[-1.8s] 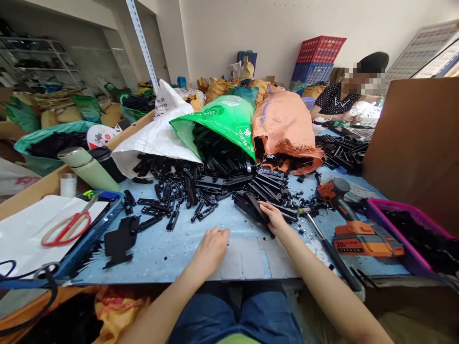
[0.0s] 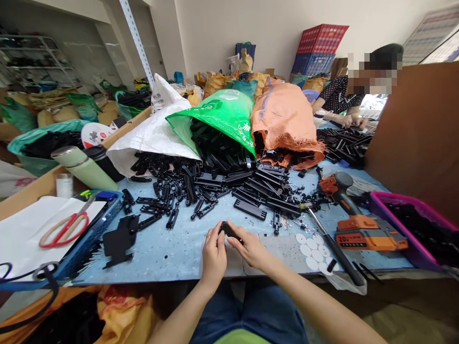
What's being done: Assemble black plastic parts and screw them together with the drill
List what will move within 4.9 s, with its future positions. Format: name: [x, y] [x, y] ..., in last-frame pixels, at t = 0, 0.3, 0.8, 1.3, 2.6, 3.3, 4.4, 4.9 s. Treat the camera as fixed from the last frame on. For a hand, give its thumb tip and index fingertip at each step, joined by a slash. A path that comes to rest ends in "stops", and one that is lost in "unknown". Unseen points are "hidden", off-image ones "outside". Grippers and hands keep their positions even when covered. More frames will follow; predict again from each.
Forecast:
long black plastic housing: [232, 233] [238, 239] [234, 244] [229, 248] [236, 247] [236, 249] [238, 252] [237, 259]
black plastic link arm: [222, 232] [226, 246] [233, 268] hidden [236, 267] [240, 271] [230, 271] [228, 276]
black plastic sliding bracket: hidden hidden hidden [270, 167] [277, 253] [280, 260] stops
left hand: [221, 235]/[221, 219] [228, 238]/[243, 233] [238, 247]/[247, 236] [236, 249]/[246, 238] [270, 241]/[268, 234] [280, 227]/[283, 225] [217, 251]/[225, 243] [216, 253]/[223, 244]
right hand: [232, 239]/[227, 220] [269, 176]/[268, 169] [269, 172]/[270, 168] [271, 175]/[274, 171] [274, 255]/[272, 248] [307, 200]/[306, 198] [263, 238]/[265, 241] [257, 247]/[257, 247]

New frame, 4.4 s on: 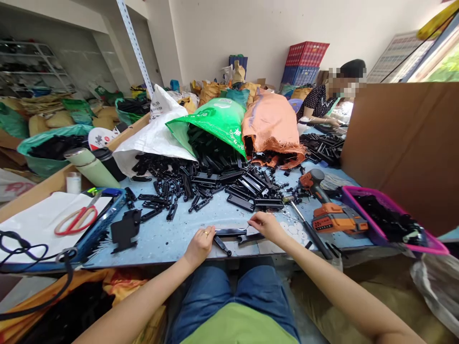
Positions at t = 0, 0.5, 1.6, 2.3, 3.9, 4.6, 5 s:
long black plastic housing: [240, 203] [240, 203] [240, 203] [240, 203] [217, 213] [238, 223] [242, 228]
black plastic link arm: hidden hidden hidden hidden [190, 193] [223, 221] [224, 223]
left hand: [212, 235]/[219, 229] [211, 235]/[217, 230] [239, 245]/[239, 227] [230, 226]/[224, 233] [188, 195]/[190, 191] [226, 222]/[226, 215] [230, 222]/[228, 224]
right hand: [249, 222]/[252, 225] [245, 228]/[245, 230] [251, 242]/[244, 229] [248, 240]/[256, 235] [219, 217]/[216, 207] [235, 211]/[231, 208] [239, 215]/[234, 210]

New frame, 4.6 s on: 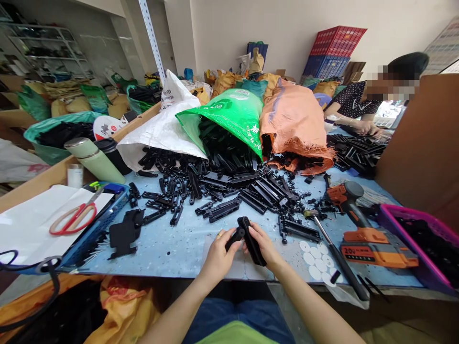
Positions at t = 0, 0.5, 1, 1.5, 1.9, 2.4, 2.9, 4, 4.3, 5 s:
long black plastic housing: [252, 242] [256, 248] [256, 247] [253, 237] [246, 235] [247, 240] [245, 246] [232, 243] [233, 244] [231, 249]
black plastic link arm: [234, 239] [235, 242] [235, 240] [241, 233] [234, 231] [238, 262] hidden [234, 266] hidden hidden
black plastic sliding bracket: hidden hidden hidden hidden hidden hidden [308, 165] [258, 256] stops
left hand: [238, 242]/[237, 231] [243, 242]/[240, 244] [240, 239]/[242, 227] [242, 236]/[245, 223] [234, 236]/[235, 221] [238, 239]/[249, 234] [241, 240]/[247, 228] [250, 246]/[252, 237] [259, 267]/[253, 240] [260, 269]/[251, 250]
right hand: [250, 229]/[244, 222] [253, 234]/[247, 223] [251, 238]/[245, 223] [251, 241]/[246, 220] [244, 240]/[240, 221] unknown

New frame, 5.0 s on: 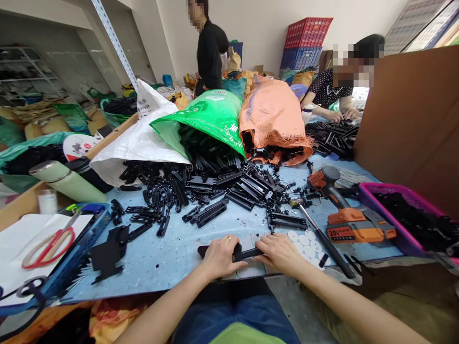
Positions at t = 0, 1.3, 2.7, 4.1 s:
long black plastic housing: [218, 251] [230, 250] [223, 250] [225, 257]
left hand: [248, 267]/[238, 248] [244, 212]/[251, 210] [202, 251]/[210, 244] [224, 245]/[219, 251]
right hand: [255, 258]/[262, 252] [286, 186]/[289, 186] [248, 264]/[240, 249] [248, 256]/[262, 251]

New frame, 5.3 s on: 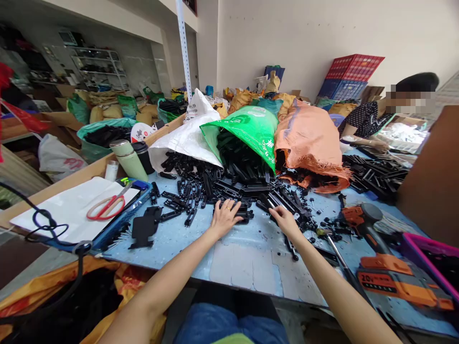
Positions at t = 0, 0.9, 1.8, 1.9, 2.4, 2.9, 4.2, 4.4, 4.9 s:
long black plastic housing: [268, 208] [259, 249] [248, 238] [248, 237] [241, 239] [242, 255] [241, 253] [240, 255] [239, 257]
black plastic link arm: hidden [219, 238] [231, 235] [231, 236] [228, 231] [227, 271] [236, 278] hidden hidden
black plastic sliding bracket: hidden hidden hidden hidden hidden hidden [271, 276] [268, 274] [269, 266]
left hand: [238, 215]/[239, 204] [221, 239]/[225, 227] [235, 236]/[238, 225] [235, 236]/[239, 224] [230, 233]/[229, 224] [224, 249]/[218, 241] [261, 268]/[264, 254] [266, 285]/[262, 255] [263, 274]/[261, 255]
right hand: [271, 211]/[272, 216] [262, 255]/[267, 238] [245, 238]/[239, 221] [243, 242]/[238, 224] [241, 237]/[236, 222] [302, 187]/[306, 186] [275, 284]/[278, 278] [277, 278]/[281, 274] [279, 270]/[283, 267]

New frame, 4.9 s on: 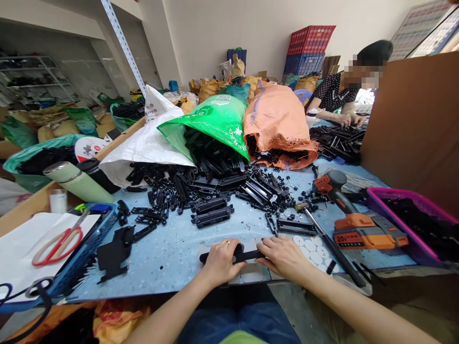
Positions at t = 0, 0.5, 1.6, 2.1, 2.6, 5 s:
long black plastic housing: [221, 255] [221, 255] hidden hidden [234, 251] [240, 295]
left hand: [246, 265]/[241, 248] [244, 262]/[242, 243] [247, 198]/[245, 187] [207, 216]/[212, 207] [185, 250]/[193, 242] [230, 323]/[256, 297]

